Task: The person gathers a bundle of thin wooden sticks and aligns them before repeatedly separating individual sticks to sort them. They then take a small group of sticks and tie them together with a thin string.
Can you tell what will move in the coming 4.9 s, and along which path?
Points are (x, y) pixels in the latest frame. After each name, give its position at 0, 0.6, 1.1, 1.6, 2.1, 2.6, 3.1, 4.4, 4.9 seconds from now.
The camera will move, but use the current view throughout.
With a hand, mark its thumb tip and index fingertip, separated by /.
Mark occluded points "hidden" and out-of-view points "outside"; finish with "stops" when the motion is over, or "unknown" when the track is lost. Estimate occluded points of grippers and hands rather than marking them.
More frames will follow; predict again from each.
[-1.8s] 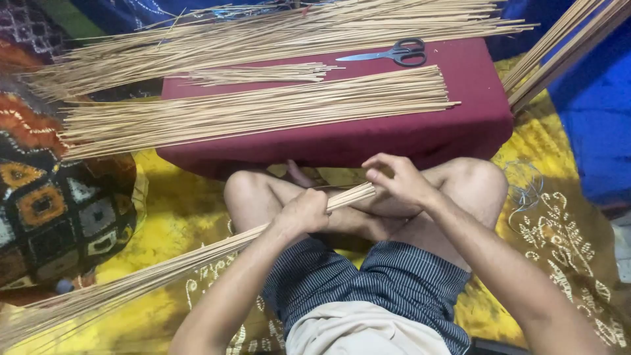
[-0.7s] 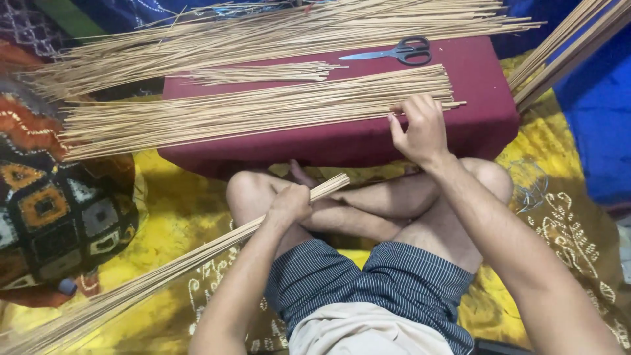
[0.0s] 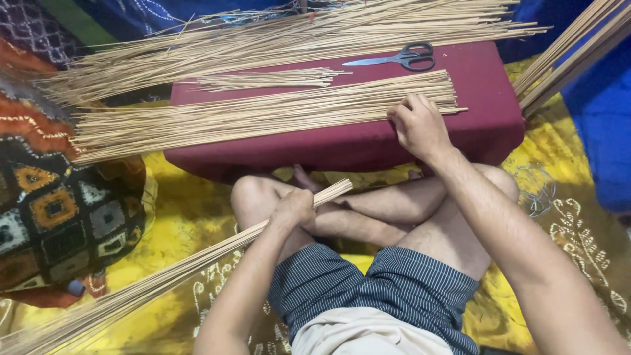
bundle of thin wooden sticks: (187, 266) (187, 267) (187, 268) (196, 282) (203, 280) (206, 277) (204, 283) (224, 281) (223, 281)
single thin wooden stick: hidden hidden (231, 156) (247, 170) (227, 206) (282, 265) (253, 256) hidden hidden
left hand: (310, 213)/(306, 208) (312, 214)/(308, 208) (310, 213)/(306, 207) (316, 226)/(307, 217) (321, 221)/(313, 217) (331, 217)/(323, 217) (327, 221)/(322, 230) (349, 216)/(336, 216) (349, 225)/(335, 215)
right hand: (394, 117)/(392, 115) (396, 116)/(396, 117) (392, 135)/(388, 136) (380, 176)/(372, 173) (380, 202)/(372, 199) (368, 218)/(366, 218) (372, 205)/(372, 202) (371, 191)/(378, 181) (371, 190)/(379, 181)

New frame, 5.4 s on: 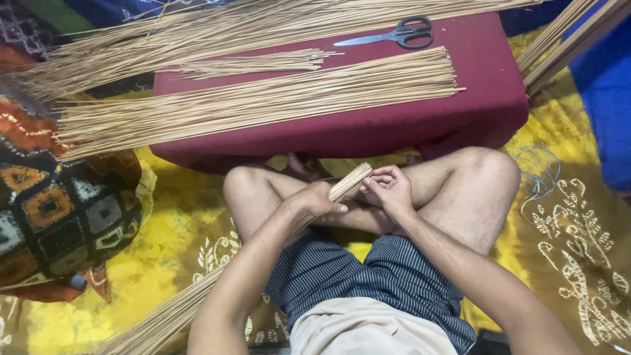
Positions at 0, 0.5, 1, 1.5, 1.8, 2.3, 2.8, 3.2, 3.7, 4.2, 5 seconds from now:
bundle of thin wooden sticks: (217, 278) (197, 280) (195, 277) (193, 272) (194, 268) (194, 269) (193, 266) (190, 254) (196, 261) (192, 243) (193, 256)
left hand: (344, 212)/(332, 213) (349, 219)/(337, 209) (354, 222)/(337, 207) (346, 228)/(339, 231) (343, 221)/(337, 213) (338, 216)/(330, 222) (344, 217)/(334, 211) (335, 217)/(330, 214) (349, 223)/(337, 208) (340, 206)/(332, 200) (310, 205)/(311, 201)
right hand: (366, 180)/(375, 171) (367, 206)/(360, 166) (370, 200)/(373, 188) (370, 207)/(368, 195) (366, 208)/(375, 200) (360, 199)/(361, 187) (368, 193)/(370, 185) (366, 208)/(367, 191) (364, 191)/(368, 181) (366, 199)/(374, 191) (375, 234)/(364, 222)

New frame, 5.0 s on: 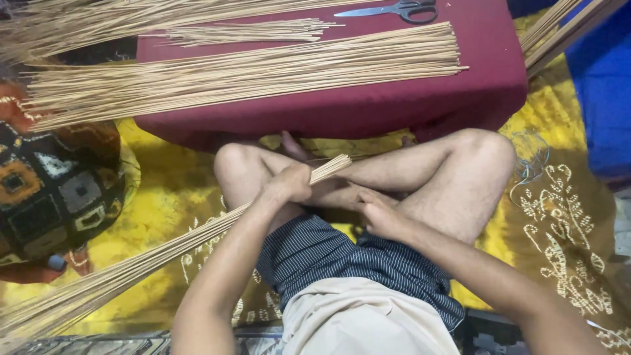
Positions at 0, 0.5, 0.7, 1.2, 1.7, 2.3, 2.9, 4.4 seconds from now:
left hand: (303, 193)/(304, 189) (304, 194)/(306, 190) (305, 193)/(305, 190) (307, 195)/(306, 191) (311, 197)/(306, 191) (320, 201)/(312, 191) (316, 183)/(317, 183) (296, 188)/(295, 186)
right hand: (367, 222)/(356, 210) (367, 218)/(351, 187) (358, 202)/(358, 196) (355, 208)/(360, 199) (371, 151)/(365, 144) (354, 200)/(354, 176) (349, 182)/(360, 170) (370, 136)/(369, 130)

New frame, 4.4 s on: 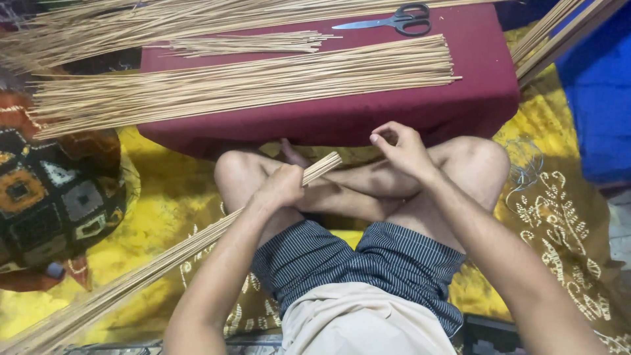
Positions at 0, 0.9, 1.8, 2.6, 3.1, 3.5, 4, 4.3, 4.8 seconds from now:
bundle of thin wooden sticks: (182, 251) (185, 253) (180, 261) (178, 274) (238, 262) (245, 247) (265, 253) (270, 253) (270, 255)
single thin wooden stick: hidden hidden (234, 162) (219, 232) (255, 241) (265, 275) (270, 274) (273, 272) hidden
left hand: (298, 191)/(297, 189) (301, 194)/(298, 188) (304, 200)/(299, 194) (314, 195)/(300, 200) (331, 186)/(324, 192) (334, 189)/(329, 195) (341, 191)/(333, 193) (346, 200)/(331, 198) (344, 192)/(333, 195)
right hand: (373, 141)/(372, 134) (381, 94)/(382, 95) (375, 151)/(365, 148) (376, 178)/(370, 174) (374, 158)/(379, 146) (364, 167)/(371, 152) (354, 168)/(363, 158) stops

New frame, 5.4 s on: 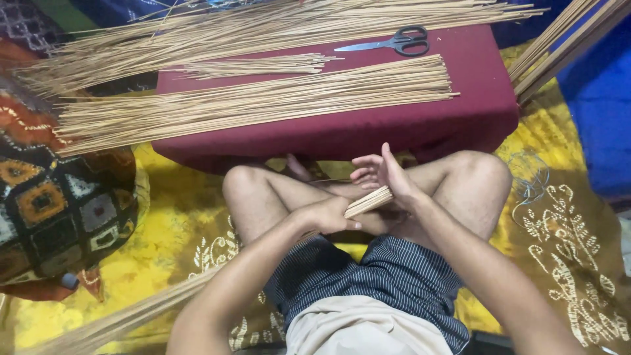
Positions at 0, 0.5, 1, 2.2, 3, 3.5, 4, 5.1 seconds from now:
bundle of thin wooden sticks: (209, 280) (189, 248) (185, 253) (188, 255) (192, 253) (189, 243) (191, 250) (188, 236)
left hand: (362, 224)/(349, 220) (347, 222)/(345, 209) (340, 222)/(330, 224) (336, 223)/(326, 224) (338, 224)/(332, 218) (342, 216)/(330, 208) (337, 217)/(331, 212) (330, 206)/(329, 204)
right hand: (388, 142)/(354, 161) (358, 227)/(371, 216) (359, 193)/(363, 189) (361, 210)/(361, 192) (364, 198)/(366, 189) (360, 206)/(376, 194) (366, 206)/(366, 188) (366, 211)/(374, 202)

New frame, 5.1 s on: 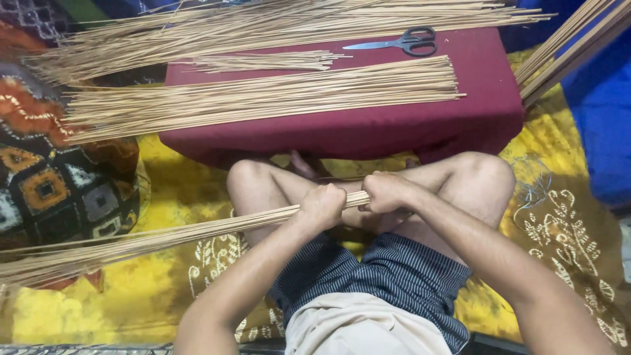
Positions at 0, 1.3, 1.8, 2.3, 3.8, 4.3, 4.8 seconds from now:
bundle of thin wooden sticks: (192, 233) (195, 244) (197, 243) (192, 255) (192, 256) (202, 259) (201, 269)
single thin wooden stick: hidden hidden hidden hidden (287, 144) (252, 226) (234, 234)
left hand: (333, 207)/(332, 205) (341, 221)/(334, 214) (341, 217)/(334, 210) (329, 214)/(318, 207) (327, 216)/(320, 211) (325, 197)/(318, 191) (323, 207)/(312, 211)
right hand: (369, 212)/(377, 203) (364, 205)/(371, 198) (380, 153)/(351, 172) (391, 133)/(392, 129) (401, 145)/(400, 143) (378, 194)/(378, 193) (382, 190)/(378, 185)

